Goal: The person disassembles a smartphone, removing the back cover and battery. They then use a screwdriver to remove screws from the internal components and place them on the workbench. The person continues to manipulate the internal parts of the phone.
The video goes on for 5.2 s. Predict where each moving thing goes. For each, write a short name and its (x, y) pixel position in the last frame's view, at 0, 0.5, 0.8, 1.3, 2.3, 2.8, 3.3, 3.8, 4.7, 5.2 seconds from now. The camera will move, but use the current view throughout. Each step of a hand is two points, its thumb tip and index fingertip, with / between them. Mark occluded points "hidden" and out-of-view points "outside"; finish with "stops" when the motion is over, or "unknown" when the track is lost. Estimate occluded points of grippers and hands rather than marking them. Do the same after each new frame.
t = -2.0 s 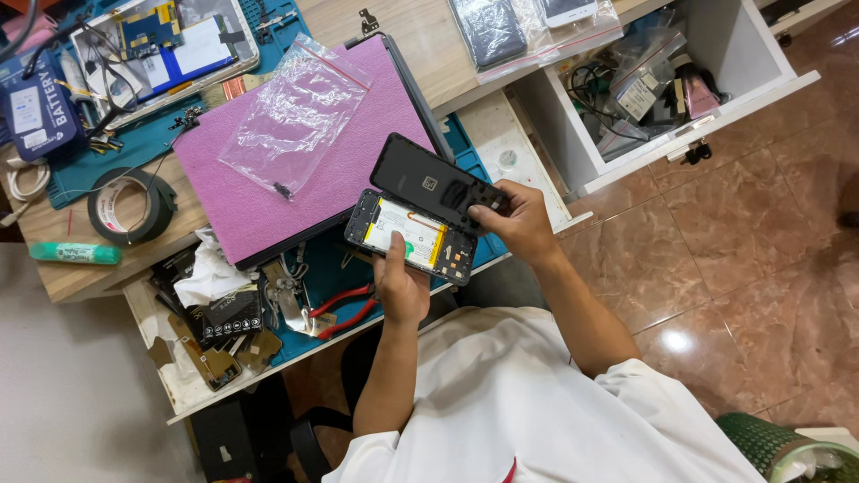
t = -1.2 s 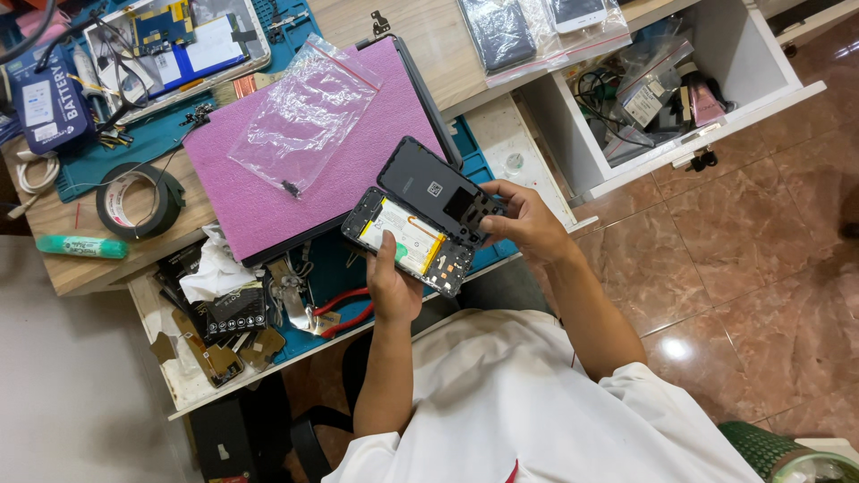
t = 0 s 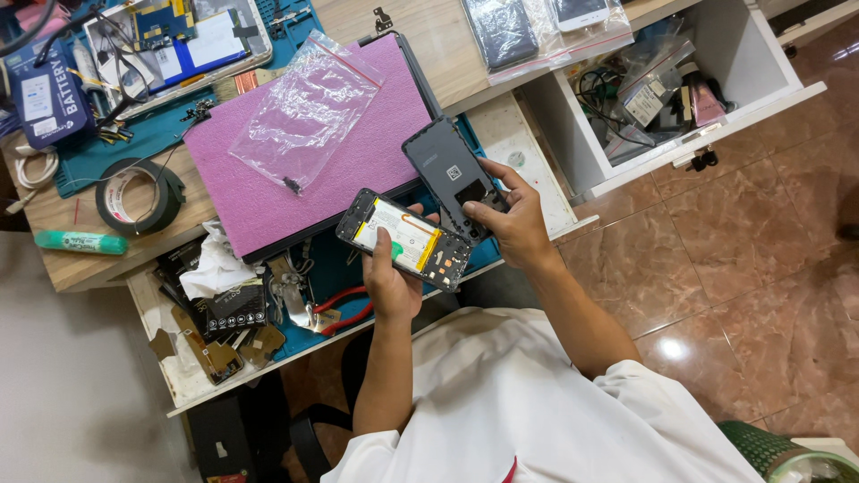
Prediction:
black smartphone with exposed battery: (404, 240) (368, 254) (362, 259) (350, 261) (436, 268) (430, 264) (421, 270) (402, 266) (427, 255) (429, 255)
dark gray phone back cover: (454, 174) (485, 124) (414, 104) (370, 114) stops
small clear bottle: (515, 160) (515, 160) (515, 160) (515, 160) (515, 160) (516, 160) (486, 67) (447, 33) stops
left hand: (382, 229)/(390, 201) (338, 244)/(351, 218) (330, 251)/(342, 222) (316, 292)/(306, 244) (376, 261)/(426, 230) (366, 257)/(420, 224) (365, 262)/(413, 230) (370, 265)/(414, 236) (416, 267)/(384, 238) (418, 271)/(386, 243)
right hand: (467, 202)/(480, 157) (497, 150)/(514, 105) (427, 114)/(431, 74) (444, 247)/(429, 229) (512, 175)/(541, 136) (494, 168)/(513, 143) (469, 87)/(473, 54) (437, 54)/outside (458, 279)/(443, 261) (452, 271)/(447, 270)

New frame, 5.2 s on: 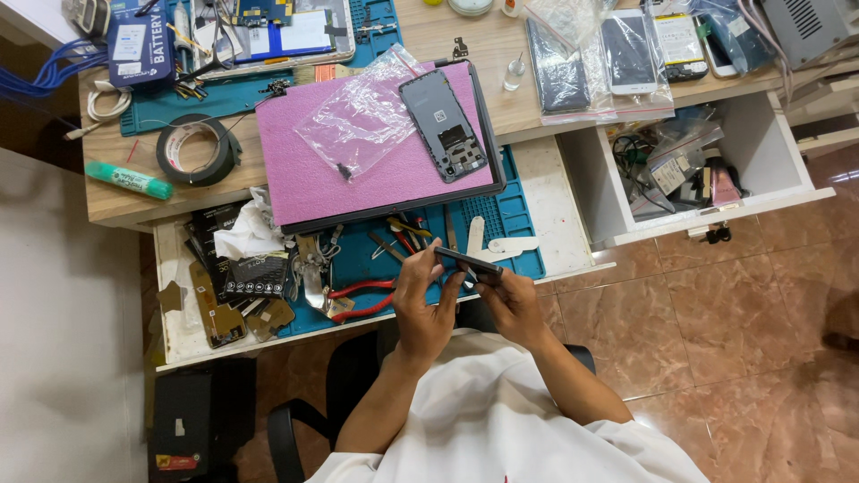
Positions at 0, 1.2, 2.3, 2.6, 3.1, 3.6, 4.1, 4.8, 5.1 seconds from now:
black smartphone with exposed battery: (467, 262) outside outside outside outside (377, 60) (376, 74) (385, 65) (381, 57)
left hand: (458, 272)/(436, 239) outside outside outside outside outside outside outside outside
right hand: (480, 284)/(477, 281) outside outside outside (376, 7)/outside (380, 76)/(386, 54) (372, 91)/(381, 72) (385, 83)/(396, 63) (382, 75)/(393, 56)

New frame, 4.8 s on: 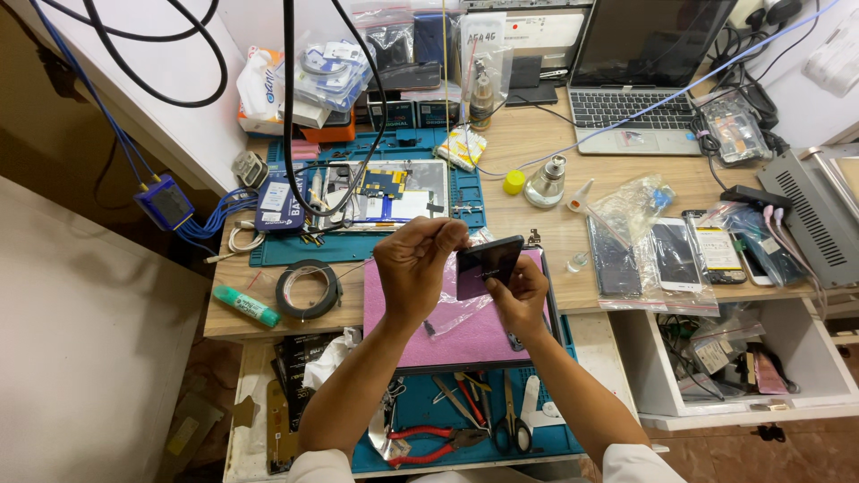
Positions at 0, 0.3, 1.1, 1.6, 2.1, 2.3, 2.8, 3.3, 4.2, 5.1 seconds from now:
black smartphone with exposed battery: (487, 267) (488, 265) (487, 265) (488, 262) (488, 263) (489, 267) (488, 269) (489, 262) (542, 343) (567, 406)
SIM ejector pin on yellow string: (448, 212) (452, 213) (463, 212) (464, 211) (467, 210) (465, 214) (464, 216) (468, 207) hidden hidden
left hand: (461, 224)/(463, 225) (470, 229)/(468, 227) (477, 224)/(476, 220) (482, 224)/(481, 220) (482, 225)/(480, 221) (483, 230)/(479, 226) (478, 234)/(477, 229) (480, 223)/(479, 217) (515, 247)/(516, 231) (531, 374)/(529, 376)
right hand: (485, 280)/(497, 268) (486, 277)/(497, 266) (486, 277)/(496, 263) (486, 275)/(496, 261) (488, 275)/(499, 259) (490, 278)/(500, 267) (491, 278)/(499, 269) (497, 274)/(505, 258) (550, 359)/(558, 333) (584, 420)/(581, 395)

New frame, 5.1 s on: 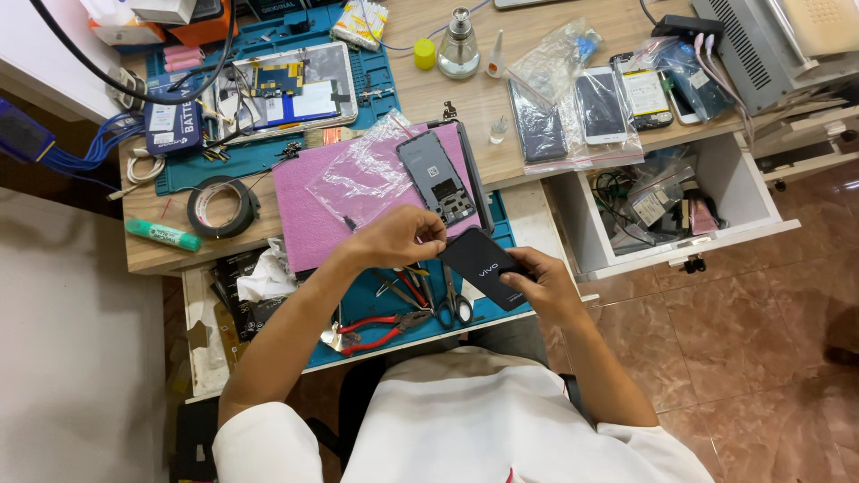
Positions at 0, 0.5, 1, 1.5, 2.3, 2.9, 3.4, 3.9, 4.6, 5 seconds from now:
black smartphone with exposed battery: (486, 268) (496, 244) (495, 236) (506, 232) (548, 259) (555, 291) (549, 288) (553, 287) (559, 282) (556, 279)
small SIM card tray: hidden (451, 218) (449, 204) (428, 170) stops
left hand: (443, 242)/(442, 245) (446, 218)/(449, 220) (448, 196)/(451, 198) (425, 161)/(426, 163) (507, 306)/(518, 279) (496, 300)/(495, 275) (495, 310)/(505, 287) (454, 315)/(453, 301) (454, 311)/(452, 305) (484, 301)/(482, 292)
right hand: (502, 278)/(499, 256) (511, 254)/(507, 231) (509, 245)/(505, 221) (517, 239)/(518, 215) (563, 281)/(570, 267) (564, 309)/(576, 296) (556, 305)/(568, 290) (563, 304)/(573, 290) (569, 297)/(579, 283) (567, 296)/(578, 282)

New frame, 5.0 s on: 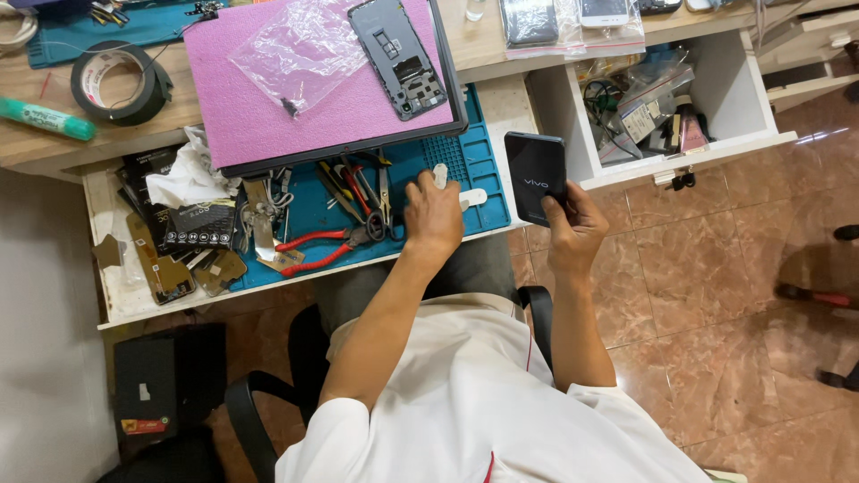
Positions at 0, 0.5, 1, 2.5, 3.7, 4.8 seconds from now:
flat white stick: (440, 180) (438, 185) (450, 178) hidden (422, 197) (283, 200)
flat white stick: (470, 197) (457, 193) hidden hidden (442, 204) (442, 202)
left hand: (453, 212)/(451, 201) (444, 197)/(444, 191) (449, 210)/(451, 200) (449, 202)/(447, 179) (415, 223)/(401, 211) (425, 237)/(418, 216)

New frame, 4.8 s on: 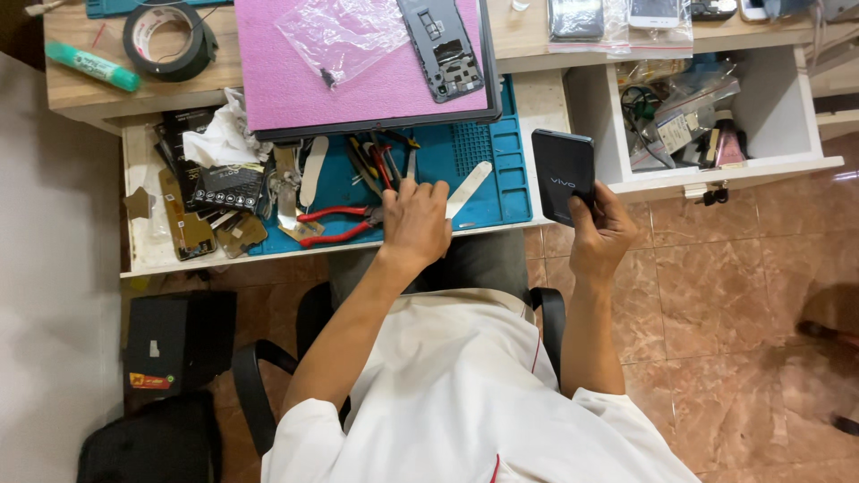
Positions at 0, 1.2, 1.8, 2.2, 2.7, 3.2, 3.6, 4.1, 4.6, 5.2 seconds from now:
black smartphone with exposed battery: (564, 178) (497, 172) (508, 173) (494, 171) (484, 169) (484, 177) (481, 184) stops
flat white stick: (467, 189) (294, 191) stops
black-handled scissors: (411, 166) (411, 166) (411, 166) (411, 166) (411, 166) (411, 166) (411, 166) (411, 166) (398, 194) (384, 227)
left hand: (446, 222)/(441, 200) (470, 235)/(474, 213) (469, 235)/(473, 204) (461, 225)/(466, 200) (364, 196)/(363, 182) (348, 187)/(337, 177) (345, 196)/(342, 187) (321, 219)/(318, 210) (397, 224)/(381, 207) (369, 220)/(372, 209)
right hand: (573, 198)/(589, 180) (526, 186)/(515, 173) (538, 188)/(530, 175) (524, 183)/(512, 171) (512, 180)/(499, 169) (487, 191)/(475, 189) (491, 201)/(476, 198) (424, 195)/(427, 194) (382, 182)/(381, 142) (395, 162)/(389, 162)

